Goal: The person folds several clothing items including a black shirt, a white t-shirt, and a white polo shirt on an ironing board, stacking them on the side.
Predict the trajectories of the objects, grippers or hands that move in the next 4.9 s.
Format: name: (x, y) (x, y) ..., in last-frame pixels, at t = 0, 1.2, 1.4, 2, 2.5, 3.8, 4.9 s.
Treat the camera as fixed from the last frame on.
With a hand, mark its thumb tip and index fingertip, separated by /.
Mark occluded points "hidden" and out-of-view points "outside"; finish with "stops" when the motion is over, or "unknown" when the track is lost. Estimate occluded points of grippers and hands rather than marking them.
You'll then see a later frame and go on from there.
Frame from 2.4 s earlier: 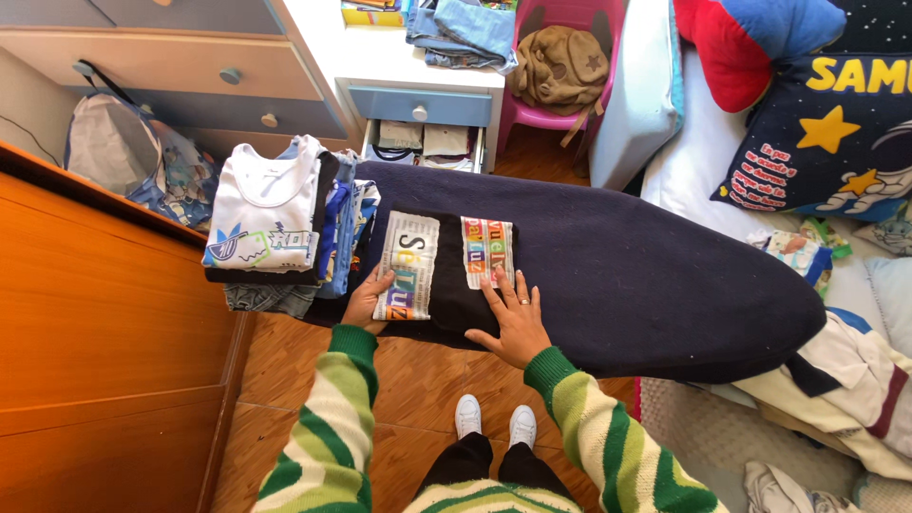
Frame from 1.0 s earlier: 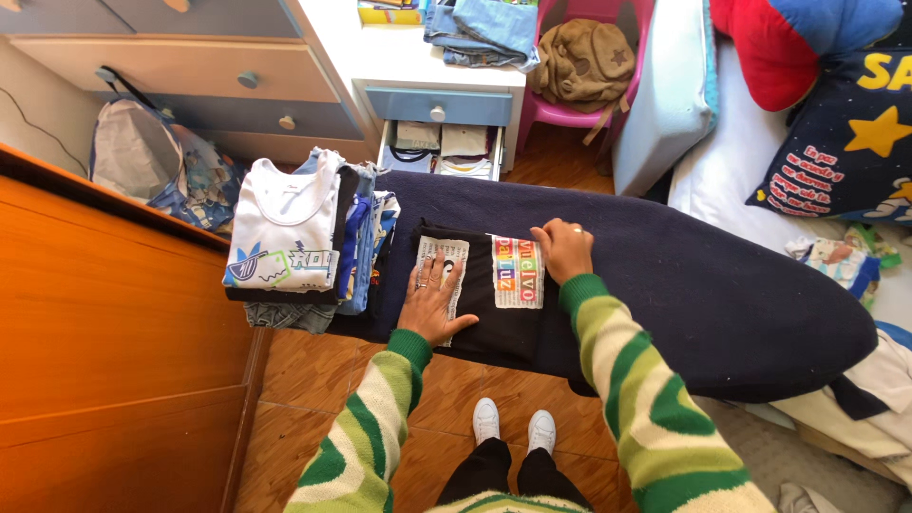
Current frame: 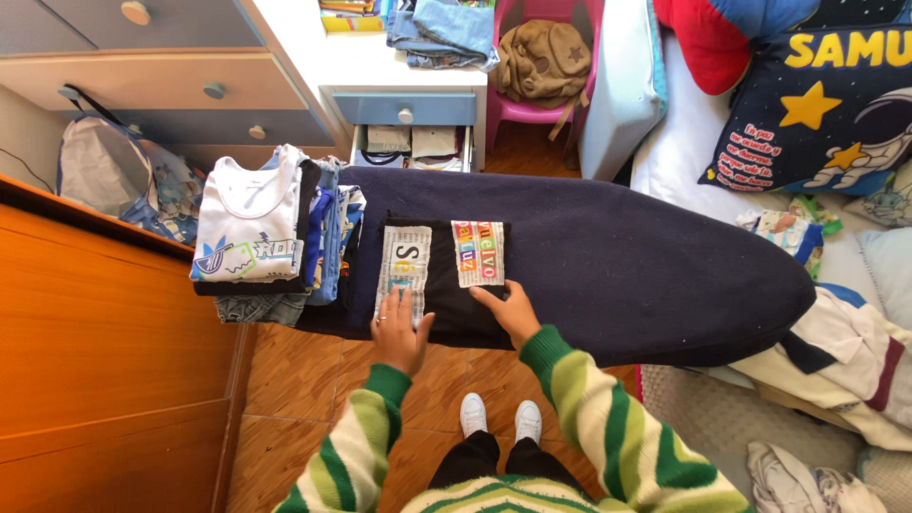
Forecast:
black t-shirt with colorful lettering: (447, 281) (470, 265) (472, 266) (473, 269) (416, 258) (401, 262) (401, 262)
white and grey polo shirt with maroon stripe: (859, 349) (859, 349) (859, 349) (859, 349) (859, 349) (859, 349) (911, 349)
left hand: (433, 317)/(408, 290) (422, 294)/(416, 292) (435, 305)/(429, 318) (434, 275)/(427, 278) (370, 267)/(355, 240) (625, 339)/(610, 296) (627, 335)/(609, 293)
right hand: (466, 289)/(497, 280) (524, 316)/(533, 296) (519, 308)/(527, 311) (521, 271)/(537, 265) (464, 269)/(473, 244) (713, 350)/(733, 346) outside

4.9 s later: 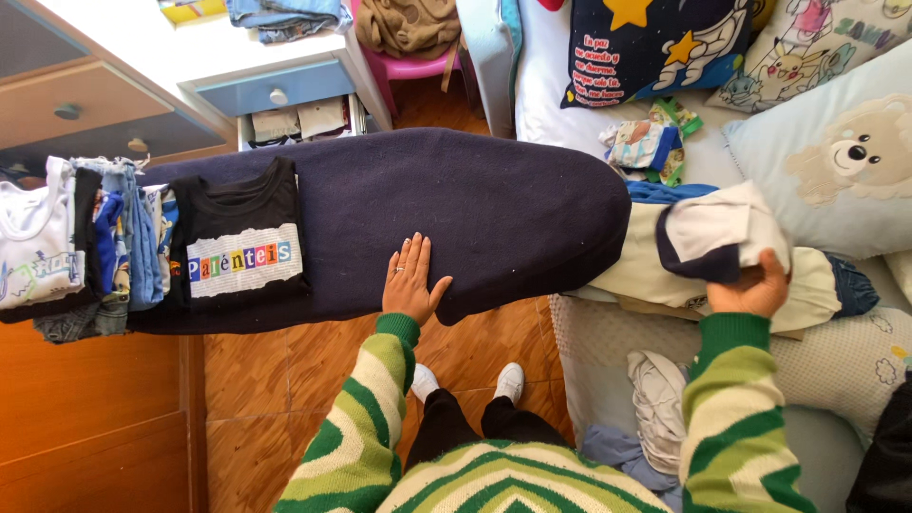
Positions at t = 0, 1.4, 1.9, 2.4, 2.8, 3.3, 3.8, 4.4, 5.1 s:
white and grey polo shirt with maroon stripe: (720, 235) (415, 260) (403, 245) (414, 255) (440, 264) (447, 256) stops
left hand: (449, 278)/(426, 240) (287, 239)/(293, 243) (260, 244)/(255, 230) (231, 191)/(225, 175) (360, 263)/(353, 241) (347, 240)/(344, 242) (339, 232)/(343, 239) (345, 237)/(339, 243) (336, 215)/(324, 202)
right hand: (758, 252)/(766, 219) (513, 230)/(519, 227) (501, 196)/(514, 183) (537, 223)/(544, 210) (425, 251)/(426, 238) (394, 246)/(401, 221) (370, 253)/(351, 237) (509, 238)/(516, 219) (550, 239)/(561, 228)

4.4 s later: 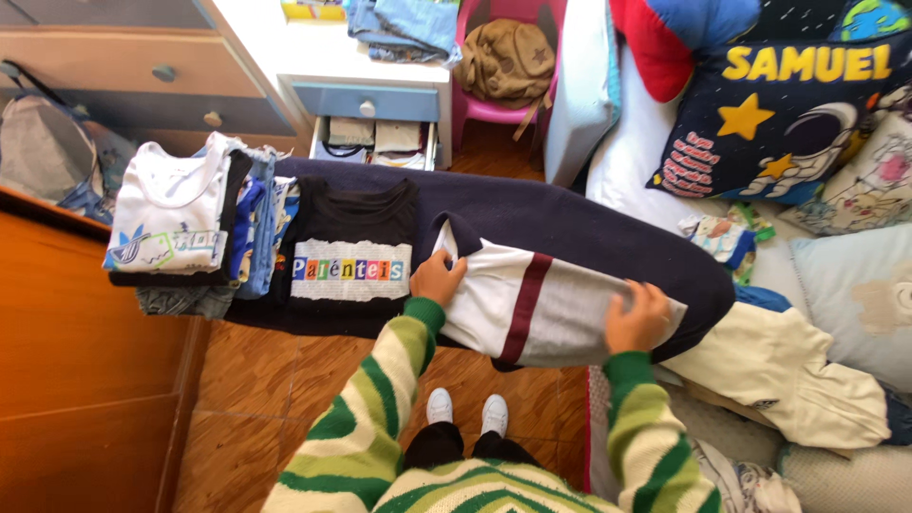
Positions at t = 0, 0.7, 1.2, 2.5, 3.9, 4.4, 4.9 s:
white and grey polo shirt with maroon stripe: (542, 304) (546, 299) (548, 142) (531, 247) (539, 255) stops
left hand: (467, 262)/(451, 265) (460, 239)/(451, 223) (421, 152)/(407, 113) (430, 287)/(417, 288) (436, 287)/(420, 278) (437, 278)/(429, 264) (491, 287)/(464, 244)
right hand: (617, 297)/(631, 281) (664, 308)/(675, 300) (745, 190)/(751, 186) (647, 288)/(653, 284) (648, 309)/(662, 301) (643, 318)/(652, 309) (596, 292)/(630, 265)

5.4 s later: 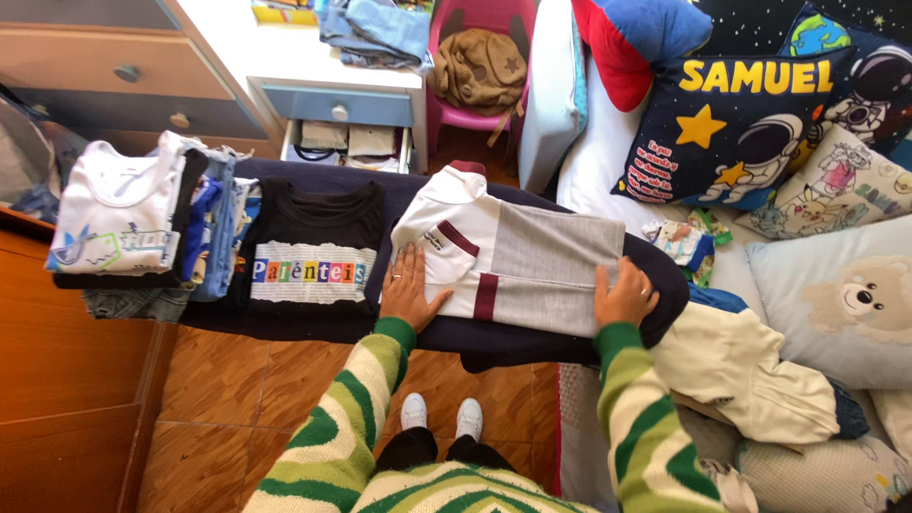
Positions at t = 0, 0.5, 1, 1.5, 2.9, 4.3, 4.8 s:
white and grey polo shirt with maroon stripe: (506, 259) (504, 262) (514, 253) (504, 253) (507, 276) (506, 282) (506, 284)
left hand: (453, 292)/(420, 249) (452, 293)/(420, 249) (449, 289)/(418, 251) (419, 282)/(410, 257) (445, 202)/(433, 205) (417, 229)/(400, 223) (413, 234)/(403, 220)
right hand: (599, 268)/(623, 258) (624, 227)/(635, 229) (456, 243)/(460, 230) (466, 269)/(460, 262) (615, 239)/(643, 225) (614, 293)/(606, 278) (576, 277)/(623, 260)

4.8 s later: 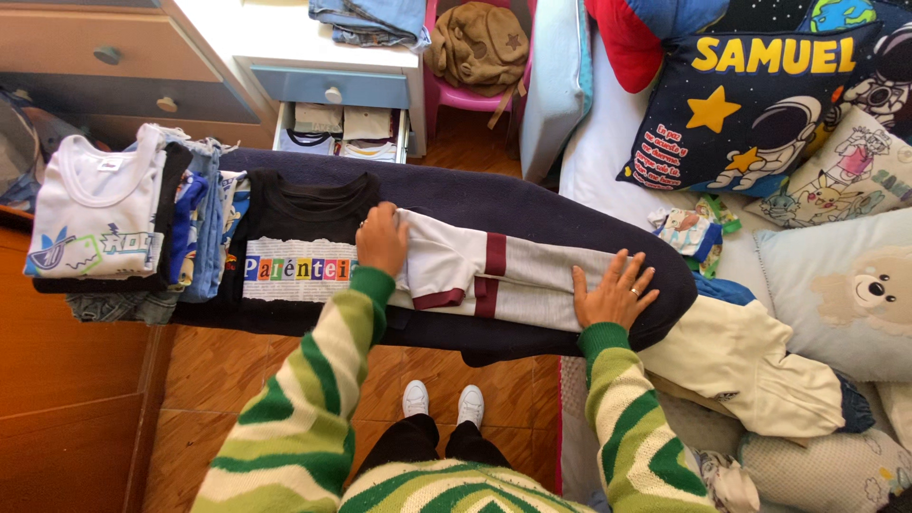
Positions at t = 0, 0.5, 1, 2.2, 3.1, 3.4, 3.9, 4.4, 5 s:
white and grey polo shirt with maroon stripe: (502, 278) (508, 281) (504, 281) (504, 281) (444, 261) (442, 266) (441, 270) (451, 270) (440, 261)
left hand: (405, 226)/(394, 211) (420, 305)/(423, 291) (429, 253)/(427, 225) (506, 327)/(483, 263) (398, 229)/(435, 246) (427, 244)/(424, 239) (405, 266)/(391, 244) (475, 295)/(445, 242) (452, 280)/(439, 262)
right hand: (575, 270)/(624, 252) (449, 300)/(473, 261) (455, 267)/(462, 261) (606, 294)/(638, 297) (438, 255)/(444, 230) (431, 266)/(442, 240) (451, 276)/(476, 237) (464, 279)/(485, 241) (467, 269)/(483, 248)

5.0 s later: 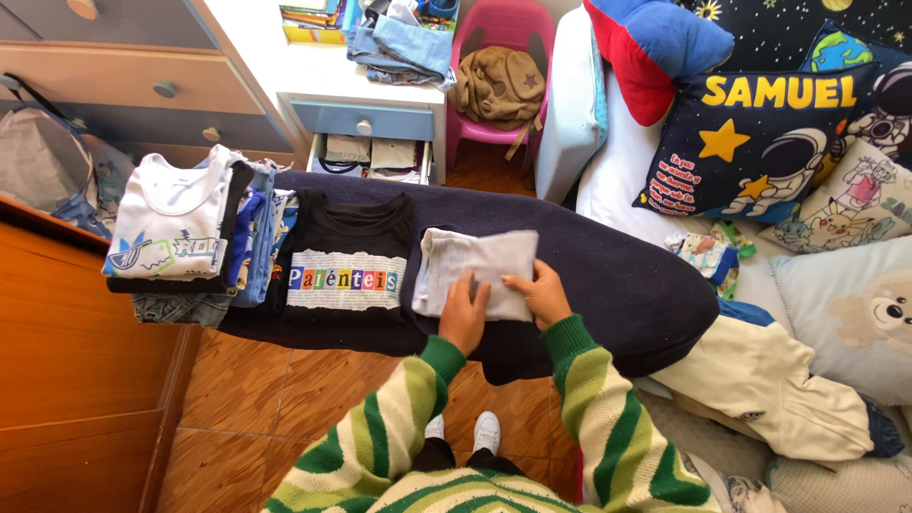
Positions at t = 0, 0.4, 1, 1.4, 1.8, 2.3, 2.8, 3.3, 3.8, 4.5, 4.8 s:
white and grey polo shirt with maroon stripe: (475, 271) (505, 252) (502, 291) (494, 295) (382, 265) (344, 256) stops
cream garment: (770, 389) (770, 389) (770, 389) (770, 389) (770, 389) (770, 389) (770, 389) (770, 389) (772, 384) (786, 380) (873, 383)
left hand: (486, 287)/(472, 273) (439, 213)/(492, 220) (487, 285)/(470, 278) (474, 290)/(464, 266) (360, 261)/(349, 235) (308, 285)/(302, 282) (524, 314)/(517, 289) (593, 342)/(578, 297) (593, 340)/(576, 296) (586, 343)/(571, 299) (586, 343)/(569, 299)
right hand: (500, 278)/(513, 260) (514, 296)/(482, 276) (533, 307)/(545, 301) (526, 284)/(522, 277) (417, 263)/(419, 240) (404, 301)/(421, 268) (519, 324)/(546, 286) (671, 381)/(713, 373) (760, 406)/(742, 416) (851, 416)/(854, 402) outside

